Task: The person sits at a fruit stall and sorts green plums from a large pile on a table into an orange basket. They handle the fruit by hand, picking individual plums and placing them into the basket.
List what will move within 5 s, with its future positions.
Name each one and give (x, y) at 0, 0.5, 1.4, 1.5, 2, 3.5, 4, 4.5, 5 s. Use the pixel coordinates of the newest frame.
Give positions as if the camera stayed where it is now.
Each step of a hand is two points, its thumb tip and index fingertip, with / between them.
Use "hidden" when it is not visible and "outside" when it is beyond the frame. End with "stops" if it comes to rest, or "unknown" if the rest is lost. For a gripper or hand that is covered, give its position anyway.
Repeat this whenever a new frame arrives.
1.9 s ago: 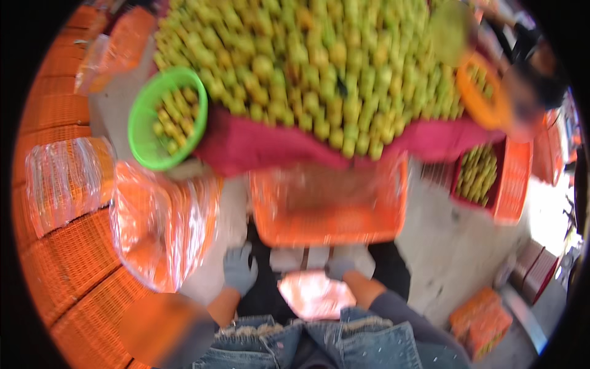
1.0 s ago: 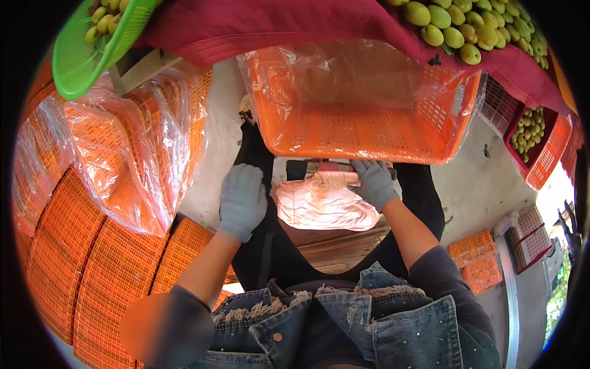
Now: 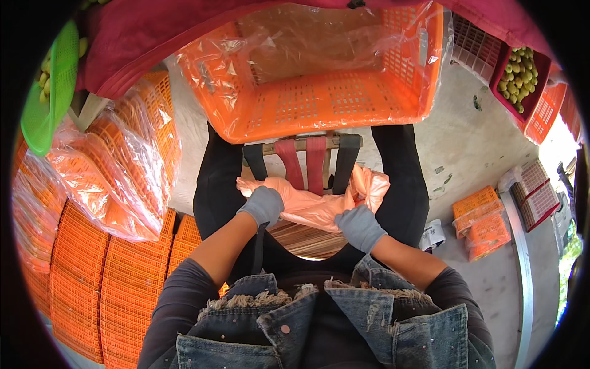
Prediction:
pink cloth: (315, 205) (309, 212) (311, 165) (314, 160) (302, 140) (326, 119) stops
plastic-lined orange basket: (312, 74) (312, 74) (312, 74) (312, 74) (312, 74) (374, 7) (385, 22) stops
left hand: (270, 216)/(269, 212) (264, 210)/(263, 205) (296, 177)/(291, 178) (296, 177)/(290, 171) (293, 120)/(286, 112) (273, 10)/(263, 0) outside unknown
right hand: (346, 221)/(344, 220) (333, 205)/(332, 195) (321, 151)/(317, 136) (319, 141)/(313, 132) (314, 132)/(309, 119) (381, 40)/(386, 40) outside unknown

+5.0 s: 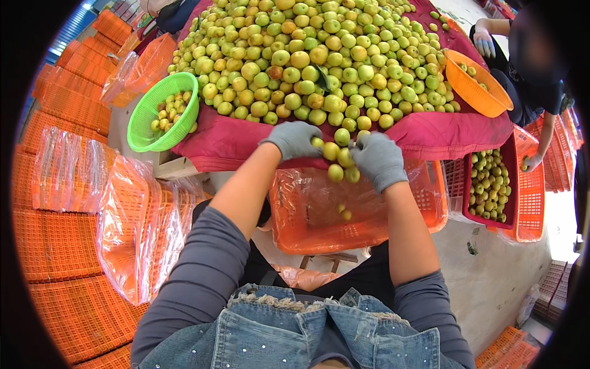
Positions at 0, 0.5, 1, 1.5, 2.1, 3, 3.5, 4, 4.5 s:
blemished yellow plum: (316, 143) (276, 157) (285, 168) hidden hidden hidden hidden hidden hidden
handful of green plums: hidden hidden hidden hidden (346, 145) (365, 154) (399, 144) (416, 148) (400, 151)
left hand: (319, 153)/(316, 140) (252, 147)/(294, 149) (272, 156)/(295, 161) (318, 131)/(315, 123) (334, 145)/(345, 132) (347, 134)/(344, 125) (324, 105)/(319, 84) (338, 104)/(334, 102) (348, 120)/(340, 116)
right hand: (350, 151)/(360, 147) (333, 166)/(338, 158) (346, 136)/(351, 115) (352, 167)/(360, 171) (345, 150)/(348, 138) (359, 138)/(355, 129) (408, 125)/(398, 118) (433, 127)/(412, 124) (422, 131)/(395, 132)

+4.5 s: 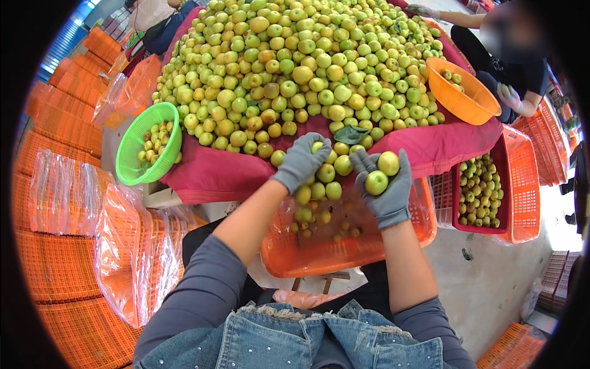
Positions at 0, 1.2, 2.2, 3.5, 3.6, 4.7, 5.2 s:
handful of green plums: (383, 173) (417, 221) hidden hidden hidden hidden hidden
pair of green plums: hidden hidden hidden hidden hidden (370, 209) (383, 202)
left hand: (328, 144)/(321, 140) (419, 191)/(419, 169) (322, 239)/(324, 225) (342, 190)/(341, 178) (345, 190)/(342, 179) (359, 178)/(364, 165) (351, 164)/(339, 158)
right hand: (404, 150)/(376, 155) (441, 195)/(423, 178) (500, 218)/(488, 206) (301, 285)/(307, 285) (313, 260)/(320, 260) (372, 193)/(364, 177) (387, 182)/(382, 176)

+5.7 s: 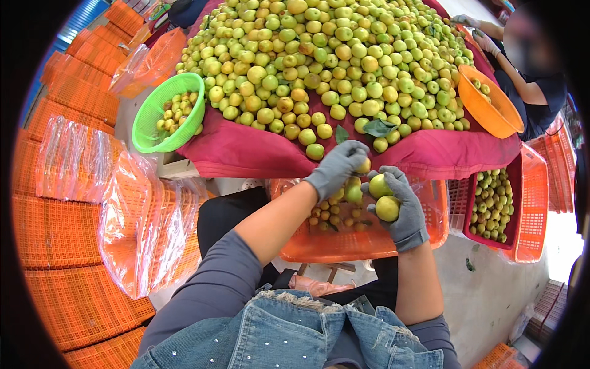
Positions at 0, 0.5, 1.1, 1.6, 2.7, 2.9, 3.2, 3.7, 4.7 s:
pair of green plums: (384, 197) (381, 198) (387, 203) (374, 203) (361, 204) (362, 203) (354, 201) (361, 226) (521, 247)
yellow-green plum: hidden hidden hidden hidden (151, 132) (167, 138) hidden hidden hidden
left hand: (366, 157)/(367, 154) (380, 122)/(370, 117) (391, 107)/(391, 102) (294, 93)/(283, 95) (151, 115)/(150, 120) (159, 117)/(150, 121) (185, 109)/(182, 100) (301, 106)/(306, 101) (290, 207)/(293, 210)
right hand: (389, 177)/(383, 170) (384, 178)/(379, 170) (393, 181)/(384, 174) (378, 182)/(371, 175) (364, 181)/(356, 176) (361, 183)/(355, 178) (352, 181)/(345, 178) (357, 217)/(340, 203) (518, 247)/(523, 241)

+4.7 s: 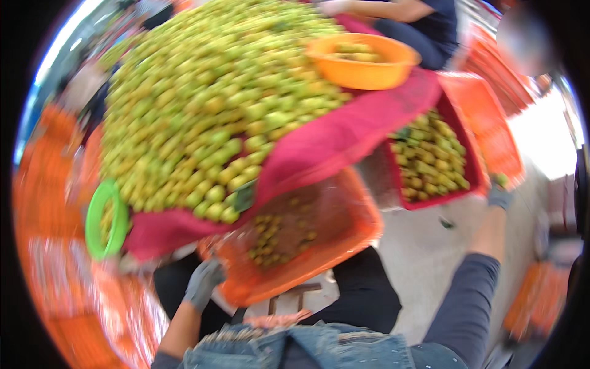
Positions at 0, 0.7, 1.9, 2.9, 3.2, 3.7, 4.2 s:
left hand: (221, 261)/(226, 263) (185, 208)/(188, 204) (201, 195)/(195, 188) (202, 193)/(201, 195) (225, 210)/(222, 197) (208, 210)/(212, 207) (217, 204)/(213, 199)
right hand: (496, 183)/(499, 173) (271, 214)/(266, 198) (245, 285)/(256, 281) (224, 189)/(239, 174) (237, 182)/(240, 158) (225, 178)/(224, 176) (197, 170)/(206, 161)

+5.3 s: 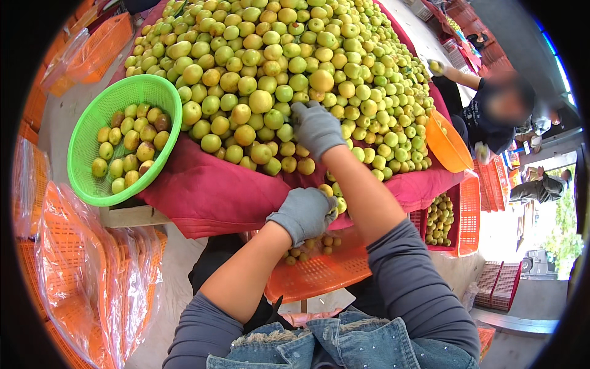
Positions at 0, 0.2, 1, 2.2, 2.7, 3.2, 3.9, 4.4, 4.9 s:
large yellow plum: (321, 81) hidden hidden (331, 169) (356, 194) (457, 255) hidden hidden hidden
brownish yellow plum: hidden hidden hidden hidden hidden hidden (306, 195) (309, 193) (334, 198)
left hand: (330, 214)/(326, 208) (328, 217)/(326, 210) (327, 212)/(321, 205) (329, 217)/(323, 215) (316, 201)/(315, 199) (306, 188)/(299, 191) (293, 147)/(295, 166) (282, 147)/(281, 151) (337, 176)/(338, 178)
right hand: (299, 123)/(299, 110) (295, 139)/(297, 137) (297, 128)/(298, 124) (317, 173)/(320, 165) (362, 172)/(345, 177) (461, 251)/(461, 249) (317, 181)/(324, 160) (306, 197)/(314, 192) (348, 191)/(344, 187)

